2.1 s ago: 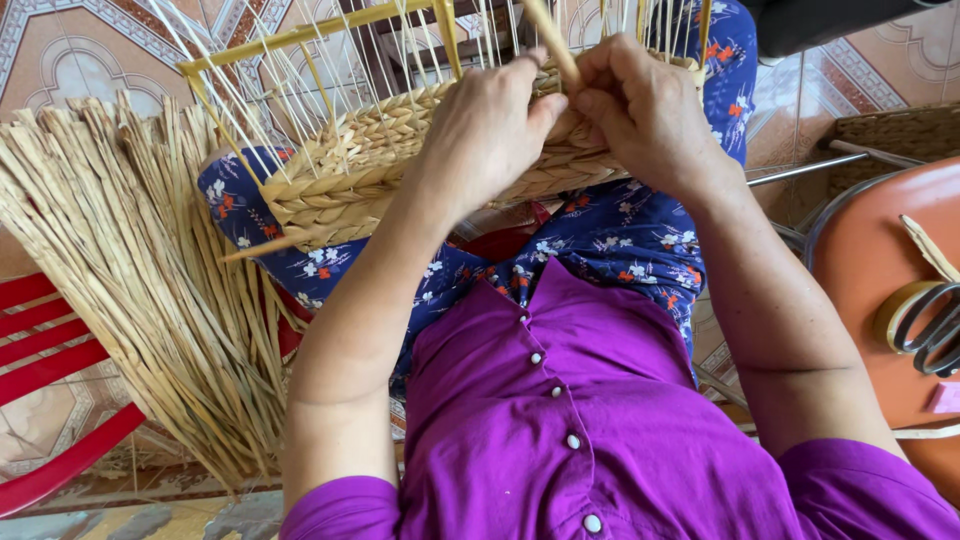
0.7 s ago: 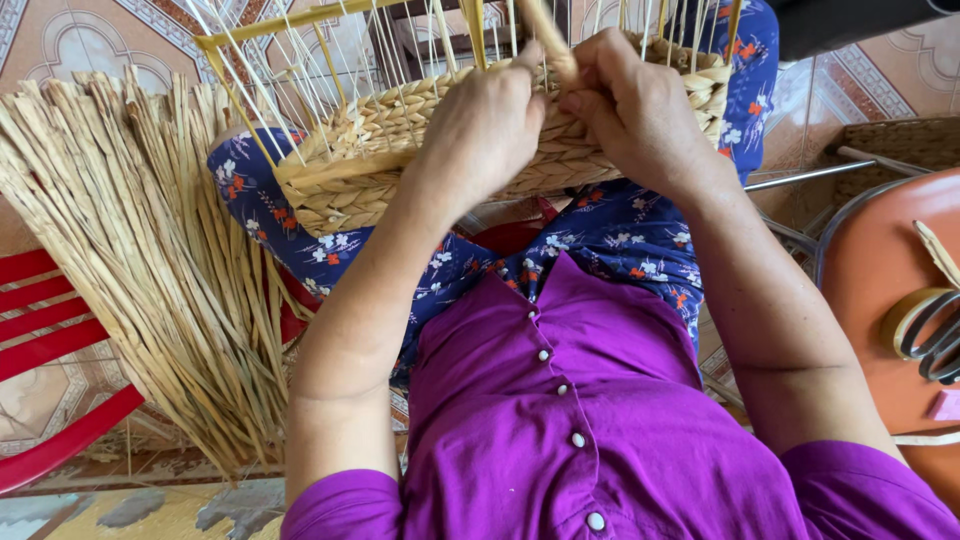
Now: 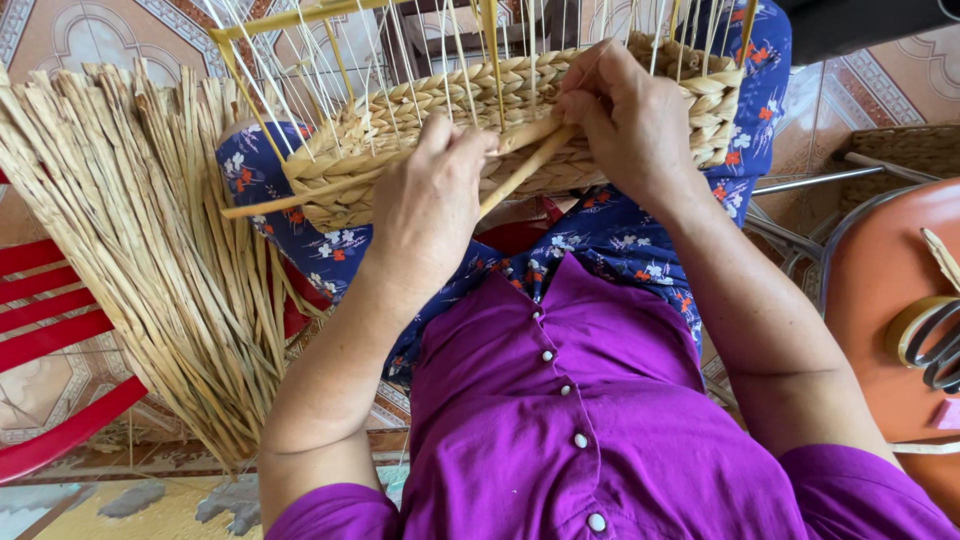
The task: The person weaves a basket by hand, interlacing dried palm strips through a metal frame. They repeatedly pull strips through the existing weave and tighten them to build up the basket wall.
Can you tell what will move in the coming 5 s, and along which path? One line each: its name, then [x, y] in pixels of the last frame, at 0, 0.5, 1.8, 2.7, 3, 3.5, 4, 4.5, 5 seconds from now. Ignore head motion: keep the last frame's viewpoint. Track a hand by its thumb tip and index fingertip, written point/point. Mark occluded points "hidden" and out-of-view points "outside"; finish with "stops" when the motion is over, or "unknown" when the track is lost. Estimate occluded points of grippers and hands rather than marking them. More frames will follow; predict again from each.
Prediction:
woven basket on metal frame: [502, 112] [506, 106] [507, 113] [513, 117] [512, 114] [522, 109] [536, 104] [532, 94] [534, 93]
short dried palm strip: [518, 177] [298, 241] [297, 207] [500, 50] [489, 51] [373, 165] stops
short dried palm strip: [353, 183] [335, 124] hidden [476, 202] [470, 201] [468, 189] [468, 189] [507, 168] [442, 107]
left hand: [492, 153]/[483, 138] [502, 124]/[488, 104] [474, 155]/[482, 129] [491, 65]/outside [496, 78]/[476, 36] [336, 167]/[317, 153] [386, 221]/[316, 175] [526, 229]/[500, 119] [465, 110]/[484, 103]
right hand: [568, 88]/[576, 78] [546, 129]/[544, 94] [522, 117]/[517, 84] [517, 92]/[521, 92] [551, 104]/[545, 66] [764, 35]/[746, 4] [751, 72]/[785, 11] [553, 151]/[550, 88] [521, 107]/[508, 76]

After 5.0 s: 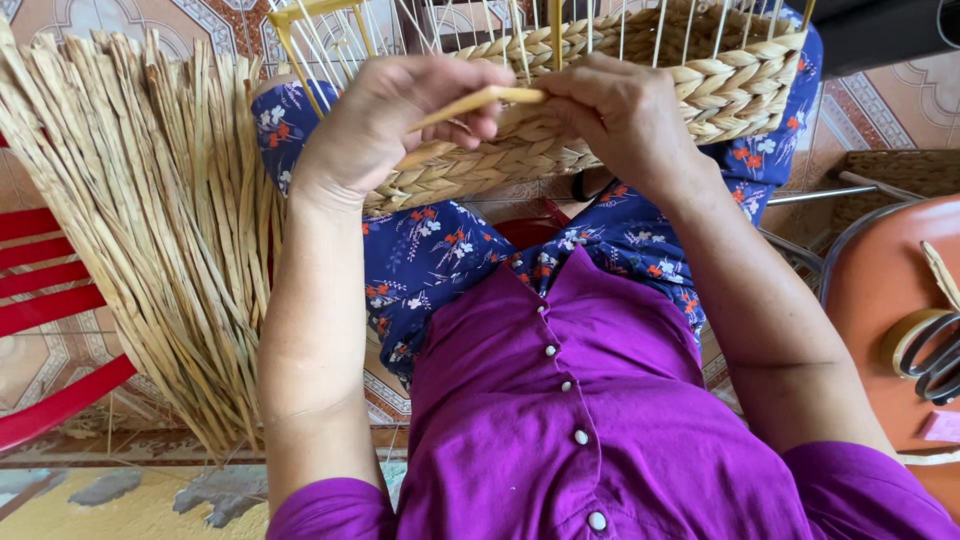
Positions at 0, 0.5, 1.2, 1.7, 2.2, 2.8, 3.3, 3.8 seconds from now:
short dried palm strip: [427, 153] hidden hidden [421, 65] [520, 44] [467, 154] hidden hidden
short dried palm strip: [473, 102] [560, 39] [521, 140] hidden hidden [448, 144] [458, 103] [498, 67]
left hand: [494, 106]/[511, 100] [568, 104]/[562, 92] [510, 182]/[490, 107] [525, 94]/[503, 85] [522, 85]/[516, 83] [435, 149]/[429, 129] [465, 121]/[443, 112] [518, 113]/[507, 100]
right hand: [548, 107]/[538, 75] [566, 83]/[565, 70] [562, 76]/[568, 57] [521, 95]/[527, 80] [544, 92]/[545, 78] [517, 93]/[525, 84] [496, 117]/[496, 94] [513, 85]/[506, 76]

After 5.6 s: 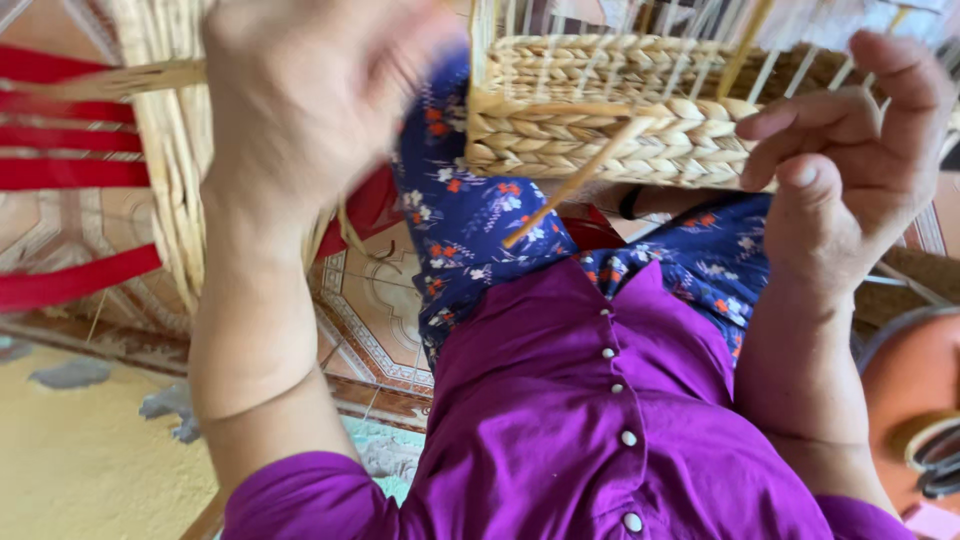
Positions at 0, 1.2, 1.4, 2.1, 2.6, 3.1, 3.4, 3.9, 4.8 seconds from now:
woven basket on metal frame: [675, 105] [725, 118] [722, 117] [727, 118] [727, 120] [730, 120] [731, 117] [741, 122] [731, 120]
short dried palm strip: [578, 177] [578, 177] [578, 177] [631, 142] [591, 65] [567, 111] [578, 162] [574, 166] [567, 173]
long dried palm strip: [127, 79] [417, 149] [404, 145] [401, 112] [367, 130] [396, 254] [373, 257] [354, 101] [345, 95]
left hand: [410, 48]/[395, 12] [637, 136]/[632, 121] [634, 137]/[629, 108] [575, 166]/[594, 133] [618, 118]/[590, 107] [633, 153]/[632, 148] [557, 133]/[547, 104] [564, 110]/[557, 88] [557, 138]/[553, 103]
right hand: [794, 171]/[832, 80] [660, 155]/[682, 155] [655, 169]/[676, 165] [666, 73]/[673, 65] [616, 91]/[627, 75] [619, 115]/[622, 102] [621, 106]/[638, 100] [581, 122]/[588, 93] [586, 131]/[585, 123]

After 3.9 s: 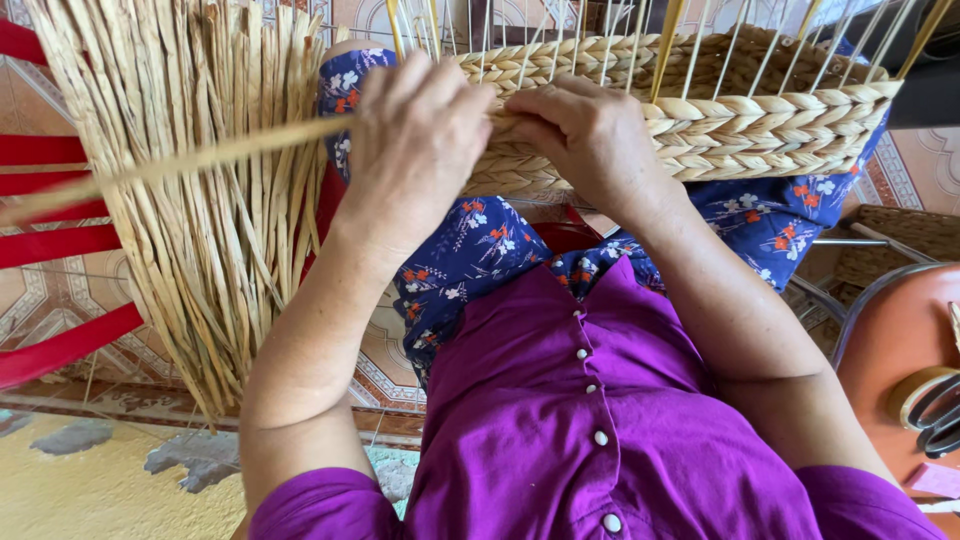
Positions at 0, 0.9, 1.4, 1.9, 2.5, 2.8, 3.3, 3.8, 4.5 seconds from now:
woven basket on metal frame: [657, 98] [653, 95] [654, 97] [644, 93] [624, 94] [616, 98] [617, 97] [626, 92] [632, 83]
long dried palm strip: [240, 147] [240, 140] [278, 184] [245, 233] [278, 295] [357, 231] [424, 154] stops
long dried palm strip: hidden hidden hidden hidden hidden hidden [174, 246] [363, 170] [317, 172]
left hand: [487, 111]/[476, 91] [486, 140]/[475, 106] [474, 143]/[480, 122] [460, 98]/[477, 89] [456, 125]/[426, 126] [333, 96]/[332, 85] [155, 114]/[149, 119] [397, 182]/[391, 140] [483, 105]/[469, 93]
right hand: [502, 122]/[503, 92] [516, 127]/[513, 120] [523, 71]/[538, 60] [483, 89]/[487, 75] [487, 113]/[486, 97] [495, 108]/[493, 86] [600, 121]/[592, 116] [557, 110]/[571, 118] [485, 97]/[489, 87]

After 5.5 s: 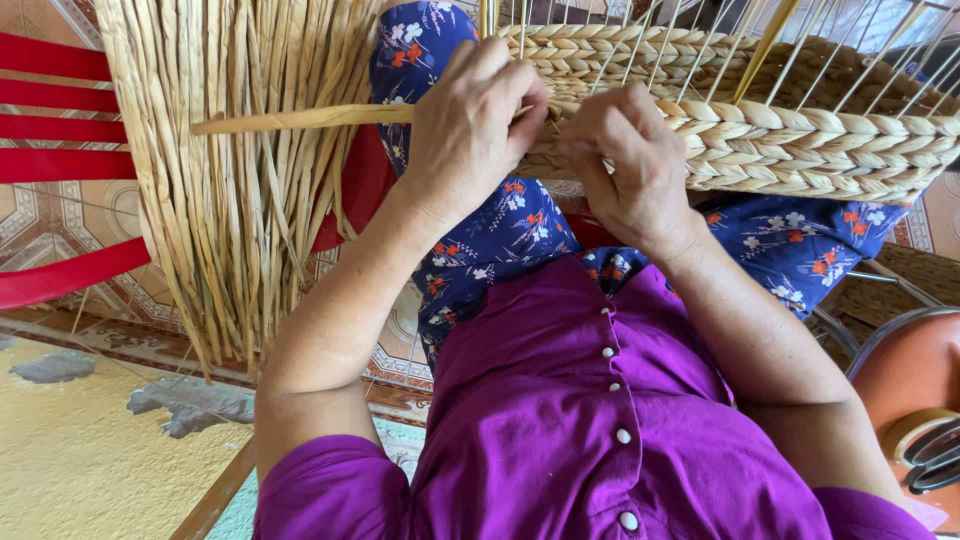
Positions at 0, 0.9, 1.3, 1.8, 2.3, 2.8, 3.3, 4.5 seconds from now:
long dried palm strip: hidden [294, 172] [340, 163] [353, 97] [323, 121] [286, 27] [492, 13] [444, 45]
long dried palm strip: [360, 114] outside [542, 26] [473, 157] [350, 197] [271, 78] [427, 164] [448, 168]
left hand: [541, 111]/[530, 99] [505, 64]/[475, 54] [529, 57]/[530, 62] [468, 100]/[444, 87] [500, 110]/[494, 92] [495, 86]/[466, 84] [474, 45]/[483, 36] [420, 72]/[433, 68]
right hand: [569, 134]/[569, 127] [515, 79]/[522, 63] [556, 67]/[557, 54] [534, 91]/[528, 77] [558, 57]/[562, 44] [499, 74]/[509, 50] [509, 60]/[517, 50] [534, 70]/[531, 51]

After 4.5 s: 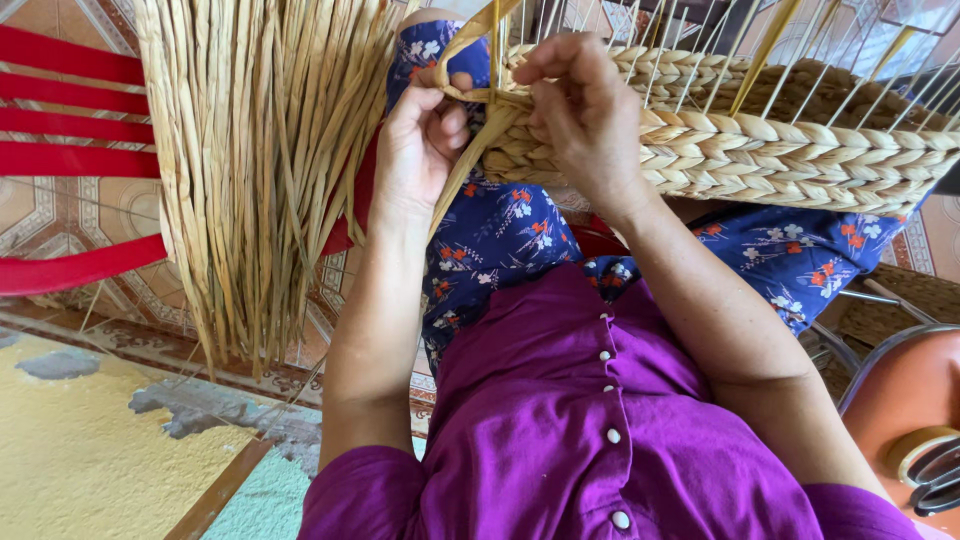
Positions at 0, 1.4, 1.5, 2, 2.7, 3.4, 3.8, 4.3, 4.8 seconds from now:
woven basket on metal frame: [720, 117] [713, 119] [710, 117] [721, 121] [662, 107] [712, 122] [755, 120] [744, 119] [734, 111]
long dried palm strip: [458, 60] [316, 106] [315, 106] [278, 132] [657, 105] [662, 236] [720, 253] [645, 290] [556, 99]
long dried palm strip: [458, 177] [432, 201] [469, 152] [276, 162] [680, 66] [708, 208] [693, 173] outside [757, 234]
left hand: [433, 85]/[446, 81] [423, 144]/[437, 161] [474, 168]/[453, 148] [484, 103]/[468, 88] outside [648, 161]/[611, 59] [708, 190]/[719, 167] [859, 198]/[855, 172] [810, 181]/[840, 156]
right hand: [543, 84]/[541, 67] [511, 102]/[508, 79] [516, 100]/[510, 77] [498, 103]/[513, 83] [861, 78]/[891, 63] [892, 178]/[922, 155] [885, 190]/[937, 146] [913, 171]/[934, 155] [876, 181]/[887, 166]

